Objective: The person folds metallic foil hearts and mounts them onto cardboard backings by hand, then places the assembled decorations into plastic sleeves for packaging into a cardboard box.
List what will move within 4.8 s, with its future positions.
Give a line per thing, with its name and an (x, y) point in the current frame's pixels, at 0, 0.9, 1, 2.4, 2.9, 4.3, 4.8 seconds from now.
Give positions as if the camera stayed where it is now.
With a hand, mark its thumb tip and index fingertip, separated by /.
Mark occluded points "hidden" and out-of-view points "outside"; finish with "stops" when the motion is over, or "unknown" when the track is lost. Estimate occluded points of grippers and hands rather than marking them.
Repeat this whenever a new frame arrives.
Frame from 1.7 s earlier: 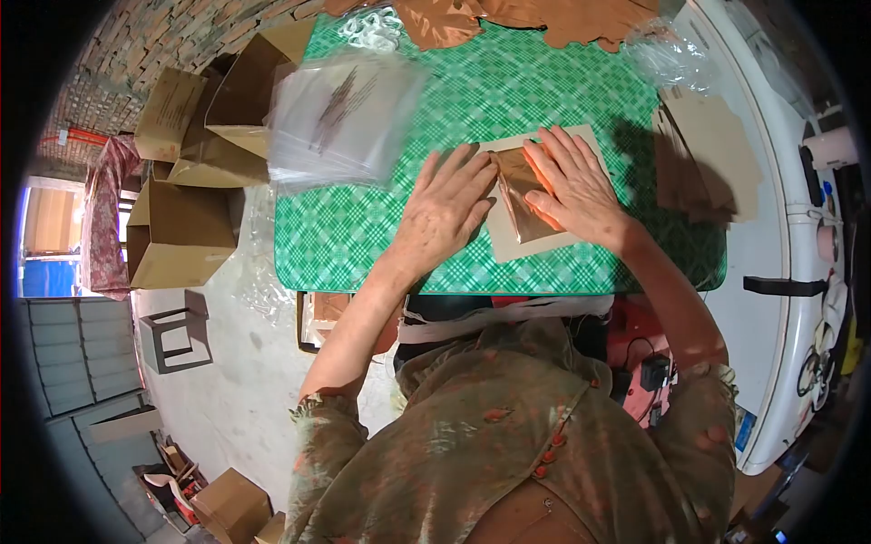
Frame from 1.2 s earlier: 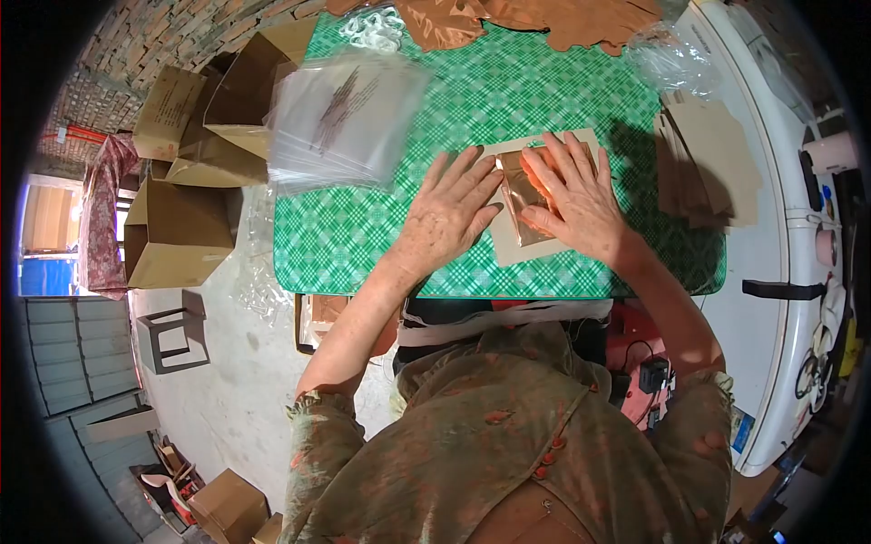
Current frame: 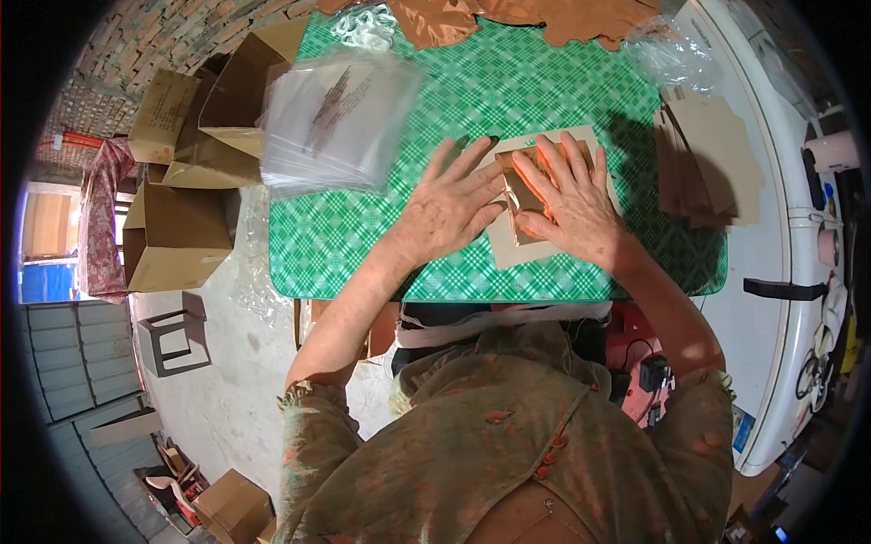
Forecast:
folded copper foil heart: (544, 193) (545, 193) (545, 192) (546, 192) (548, 195) (560, 191) (562, 190)
left hand: (501, 211)/(505, 174) (504, 223)/(510, 182) (503, 225)/(509, 183) (505, 232)/(507, 192) (510, 229)/(514, 177) (506, 182)/(510, 156) (562, 177)/(537, 131)

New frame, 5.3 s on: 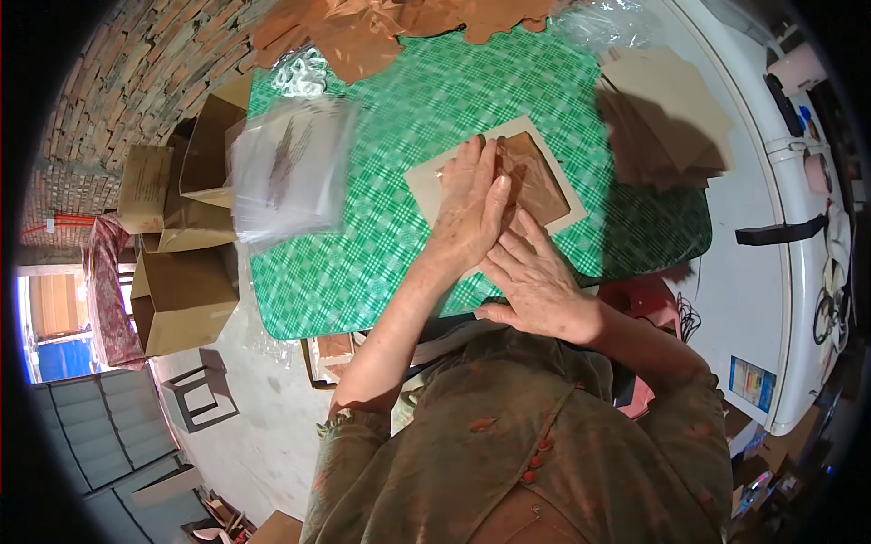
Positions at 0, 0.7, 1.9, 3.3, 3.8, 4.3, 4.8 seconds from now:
folded copper foil heart: (504, 192) (494, 188) (502, 191) (505, 280) stops
beige cardboard backing: (495, 194) (487, 191) (497, 192) (502, 278) stops
left hand: (505, 180)/(487, 143) (530, 204)/(499, 150) (529, 204)/(502, 152) unknown
right hand: (479, 313)/(472, 243) (517, 222)/(522, 159) (550, 159)/(549, 142) (566, 281)/(547, 296) (593, 298)/(600, 286) (543, 265)/(536, 236) (567, 316)/(569, 306)

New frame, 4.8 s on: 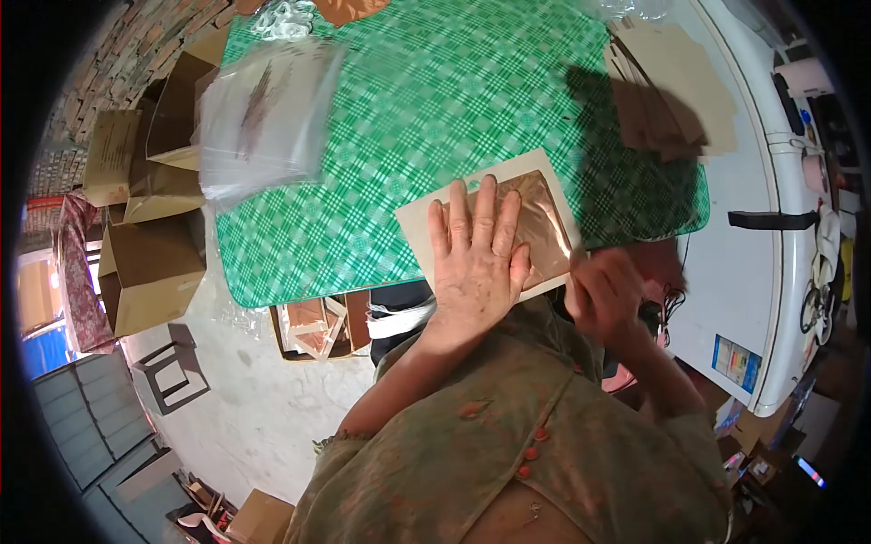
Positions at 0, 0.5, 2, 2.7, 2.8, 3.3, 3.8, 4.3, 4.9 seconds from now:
folded copper foil heart: (501, 239) (507, 242) (532, 217) (604, 200) (603, 199) (603, 194) (609, 193) (605, 192) (574, 203)
beige cardboard backing: (493, 237) (499, 244) (525, 216) (596, 199) (597, 197) (597, 193) (601, 190) (599, 188) (572, 200)
clear plastic sleeve: (269, 116) (269, 116) (302, 98) (420, 93) (427, 91) (428, 89) (433, 92) (428, 98) (428, 110)
left hand: (522, 253)/(512, 194) (519, 248)/(509, 195) (305, 111)/(293, 116) (438, 155)/(441, 138) (441, 155)/(443, 136) (465, 163)/(434, 145) (452, 164)/(438, 140) (436, 165)/(443, 151) (474, 169)/(460, 162)
right hand: (572, 280)/(576, 270) (538, 269)/(515, 234) (552, 242)/(539, 235) (609, 239)/(597, 221) (605, 241)/(599, 220) (609, 232)/(597, 216) (607, 240)/(610, 211) (600, 239)/(603, 212) (580, 244)/(578, 224)

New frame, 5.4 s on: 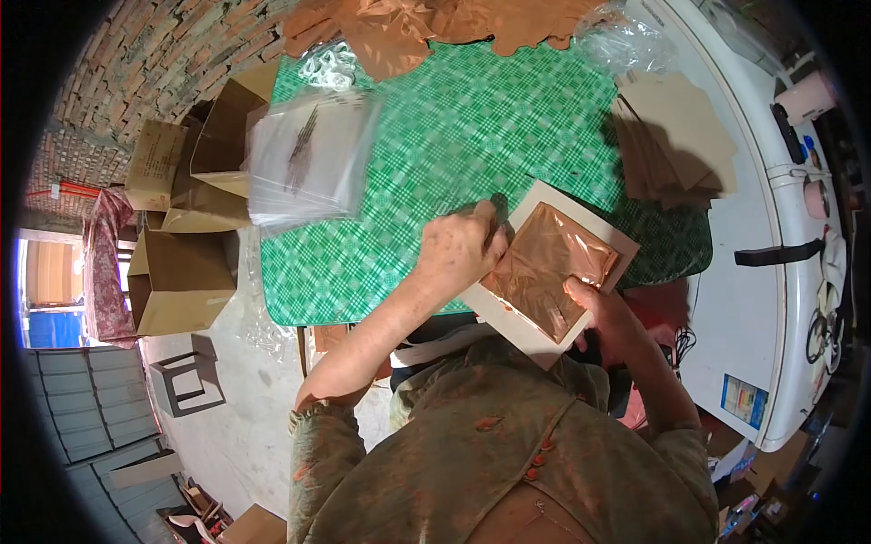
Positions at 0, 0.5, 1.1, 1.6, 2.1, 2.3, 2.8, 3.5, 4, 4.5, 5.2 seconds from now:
folded copper foil heart: (550, 271) (554, 264) (538, 257) (535, 244) (529, 210) (495, 204) (469, 198) (457, 188) (468, 166) (493, 208) (493, 275)
beige cardboard backing: (547, 272) (550, 266) (535, 259) (532, 243) (525, 211) (491, 210) (466, 200) (452, 190) (460, 169) (490, 212) (493, 282)
clear plastic sleeve: (456, 177) (470, 181) (466, 176) (483, 189) (501, 172) (479, 177) (455, 166) (439, 164) (445, 143) (483, 185) (491, 259)
thin clear plastic straw: hidden hidden hidden hidden hidden hidden hidden (608, 21) (565, 157) (554, 172) hidden
left hand: (497, 230)/(486, 225) (513, 234)/(503, 229) (507, 231)/(507, 209) (528, 236)/(520, 225) (433, 227)/(417, 209) (463, 238)/(464, 227) (417, 231)/(419, 220) (409, 225)/(412, 219) (422, 212)/(427, 202) (443, 242)/(449, 232) (421, 296)/(431, 270)
right hand: (571, 282)/(558, 291) (573, 271)/(555, 285) (550, 272)/(531, 271) (549, 262)/(531, 253) (549, 226)/(517, 232) (521, 213)/(482, 237) (617, 32)/(618, 27) (617, 23)/(617, 21) (597, 174)/(598, 168) (565, 176)/(584, 167) (567, 275)/(564, 288)

